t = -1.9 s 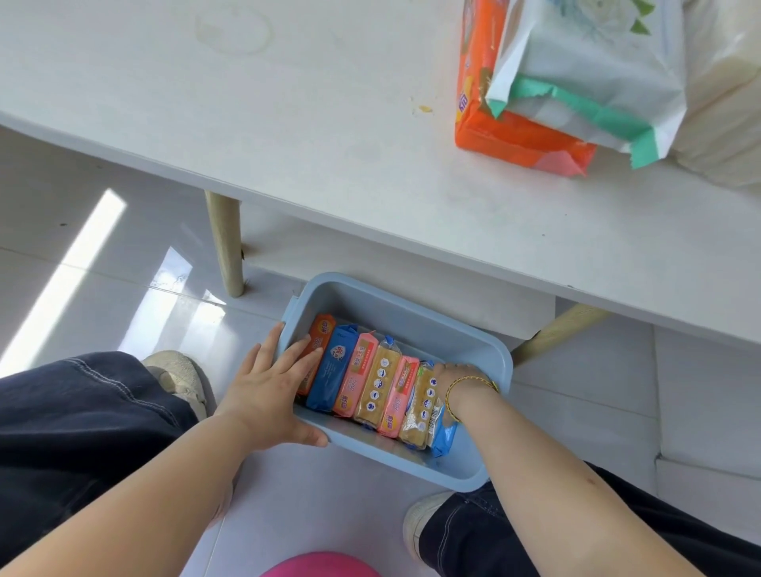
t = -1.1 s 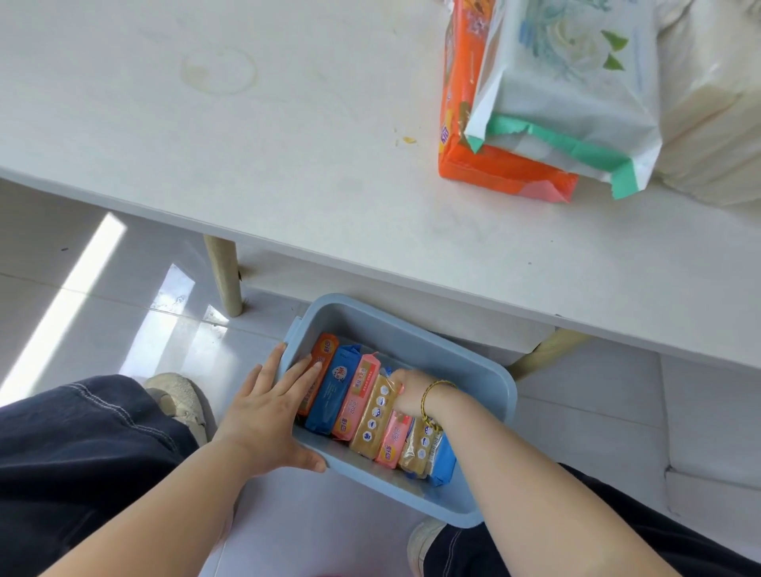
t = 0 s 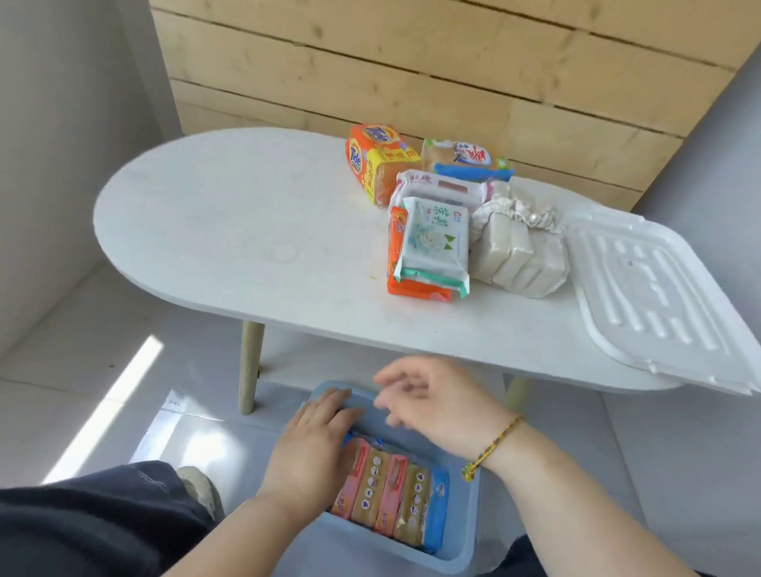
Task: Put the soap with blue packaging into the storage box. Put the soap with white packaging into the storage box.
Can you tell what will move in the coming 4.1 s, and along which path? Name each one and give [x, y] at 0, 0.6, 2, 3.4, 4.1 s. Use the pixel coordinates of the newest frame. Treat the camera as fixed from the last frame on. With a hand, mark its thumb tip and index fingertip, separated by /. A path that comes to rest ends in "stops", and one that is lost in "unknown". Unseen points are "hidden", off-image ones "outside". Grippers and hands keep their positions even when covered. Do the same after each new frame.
white and green soap pack: [433, 244] [435, 239] [387, 437] [359, 426] [354, 421]
left hand: [357, 428]/[367, 399] [305, 354]/[281, 287] [302, 432]/[293, 401] [301, 438]/[301, 403] [307, 427]/[297, 393]
right hand: [376, 390]/[358, 390] [395, 224]/[462, 223] [396, 439]/[394, 401] [381, 460]/[360, 414] [379, 456]/[356, 414]

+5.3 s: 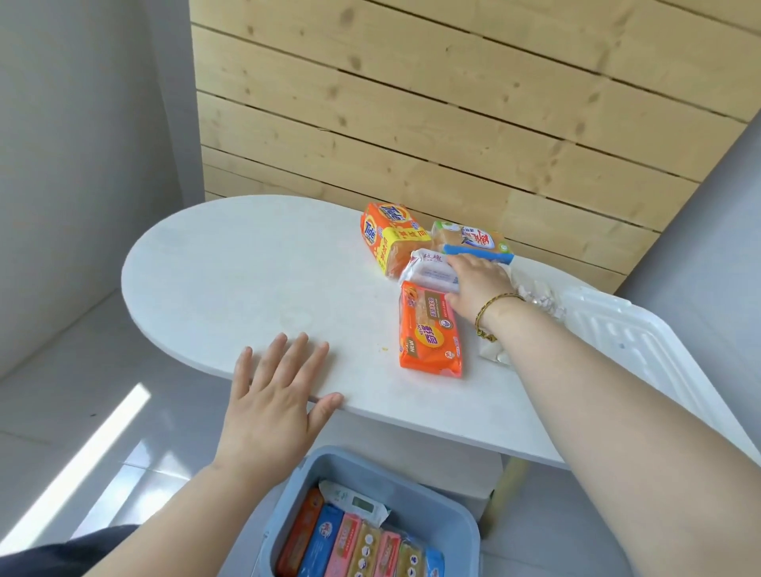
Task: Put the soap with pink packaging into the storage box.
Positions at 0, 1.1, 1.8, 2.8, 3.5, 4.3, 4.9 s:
white and pink soap pack: [442, 271] [506, 308] [426, 517] [405, 522] [410, 530] stops
left hand: [341, 373]/[318, 364] [372, 423]/[352, 402] [307, 508]/[298, 458] [309, 517]/[294, 472] stops
right hand: [445, 288]/[445, 250] [509, 328]/[520, 291] [448, 529]/[443, 506] [416, 538]/[413, 493] outside/[428, 529] [393, 562]/[376, 501] [400, 556]/[392, 499]

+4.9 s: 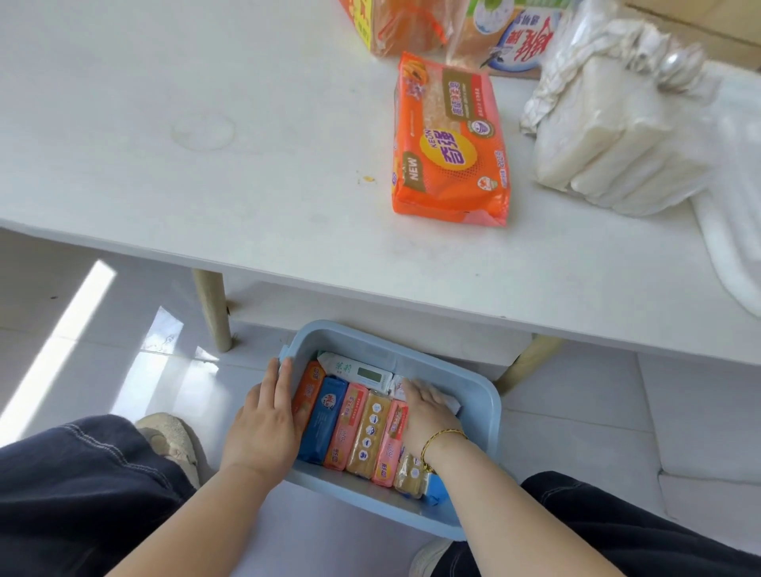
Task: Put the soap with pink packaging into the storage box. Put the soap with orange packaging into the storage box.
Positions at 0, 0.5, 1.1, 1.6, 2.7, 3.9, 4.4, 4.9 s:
orange soap pack: [449, 140] [449, 140] [437, 139] [429, 139] [371, 431] [361, 377] [357, 367] [357, 365]
left hand: [303, 397]/[281, 349] [288, 372]/[286, 308] [267, 315]/[188, 215] [261, 313]/[206, 204] [279, 398]/[268, 370] [274, 402]/[271, 355] stops
right hand: [410, 424]/[402, 369] [408, 395]/[383, 335] [373, 122]/[482, 44] [404, 141]/[479, 64] [349, 440]/[362, 386] [363, 387]/[349, 350] [373, 400]/[354, 375] [348, 361]/[340, 306]

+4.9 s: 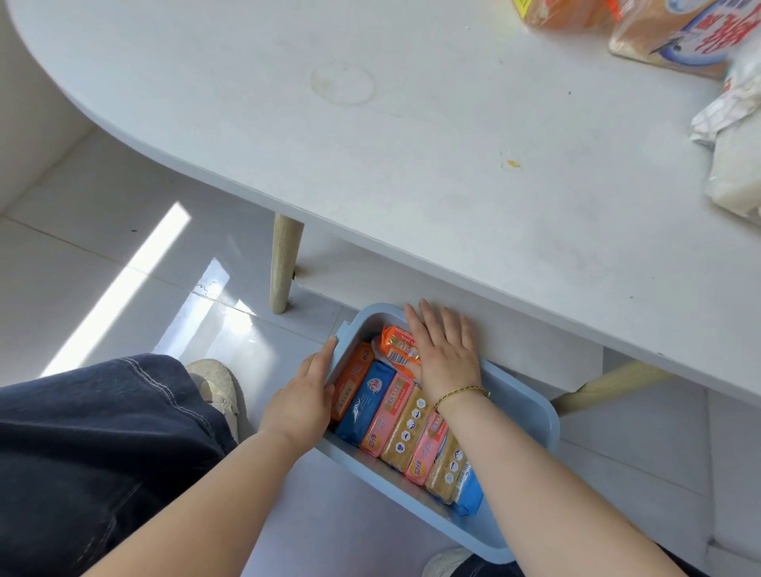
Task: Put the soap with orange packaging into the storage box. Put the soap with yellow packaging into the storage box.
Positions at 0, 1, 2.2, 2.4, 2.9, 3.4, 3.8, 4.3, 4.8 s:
orange and yellow Tide soap pack: [565, 12] [565, 12] outside outside [561, 126] [454, 434] [408, 407] [381, 390] [363, 384]
left hand: [330, 377]/[333, 330] [410, 287]/[423, 250] [382, 112]/[346, 41] [365, 123]/[346, 41] [292, 193]/[300, 178] [311, 351]/[329, 363] [321, 365]/[315, 344] [327, 374]/[318, 346] [322, 372]/[321, 345]
right hand: [403, 351]/[407, 295] [624, 215]/[598, 170] outside outside [581, 123]/outside [452, 494]/[492, 346] [389, 416]/[446, 368] [354, 386]/[429, 365] [345, 396]/[393, 351]

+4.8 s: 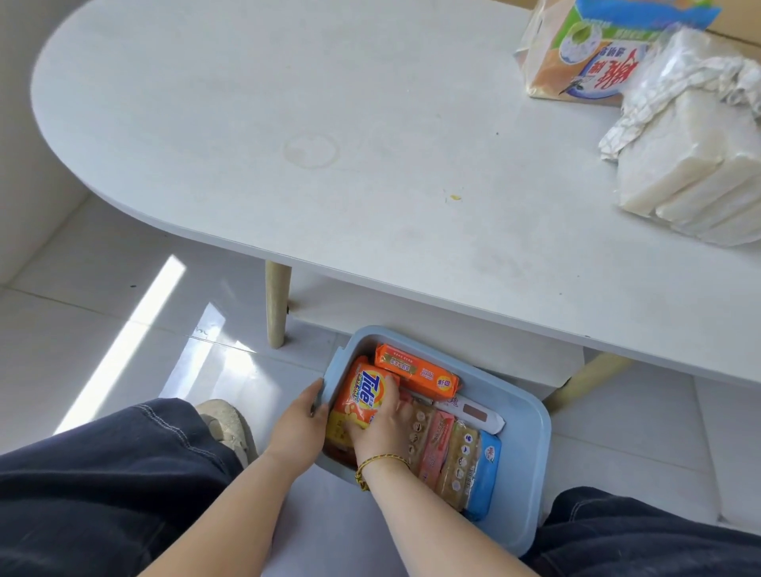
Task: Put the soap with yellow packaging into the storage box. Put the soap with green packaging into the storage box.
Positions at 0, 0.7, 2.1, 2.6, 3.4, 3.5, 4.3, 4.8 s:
green and blue soap multipack: [606, 45] [606, 45] [592, 32] outside [448, 465] [445, 444] [425, 443] [405, 429]
left hand: [322, 397]/[319, 372] [326, 365]/[344, 339] [375, 191]/[350, 165] [351, 207]/[350, 128] [325, 395]/[312, 361] [329, 395]/[316, 365] [319, 397]/[323, 363] [317, 398]/[323, 365]
right hand: [347, 417]/[387, 369] [385, 404]/[377, 383] [592, 67]/outside outside [425, 460]/[465, 413] [423, 434]/[465, 410] [399, 413]/[449, 426] [391, 427]/[419, 414]

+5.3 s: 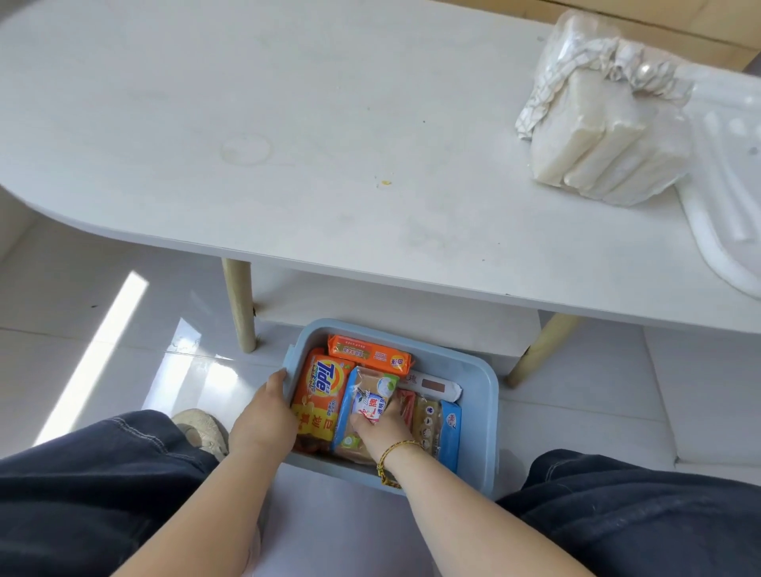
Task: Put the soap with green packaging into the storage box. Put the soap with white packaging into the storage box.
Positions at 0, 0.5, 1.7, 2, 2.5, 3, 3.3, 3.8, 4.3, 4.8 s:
tied bundle of white soap bars: [606, 115] [606, 115] [609, 95] [709, 92] [632, 576] [457, 424] [447, 412] [434, 404] [432, 405] [431, 422]
left hand: [275, 403]/[278, 363] [347, 375]/[375, 342] [382, 238]/[347, 263] [394, 283]/[355, 254] [346, 393]/[327, 330] [311, 396]/[294, 362] [303, 391]/[295, 358] [282, 413]/[292, 362] [280, 411]/[291, 357] [339, 400]/[325, 344]
right hand: [351, 412]/[376, 393] [422, 361]/[418, 349] [556, 97]/[640, 36] [659, 109]/outside [548, 558]/[679, 499] [431, 437]/[477, 379] [419, 421]/[466, 380] [401, 419]/[449, 381] [390, 421]/[441, 378] [419, 411]/[449, 372]

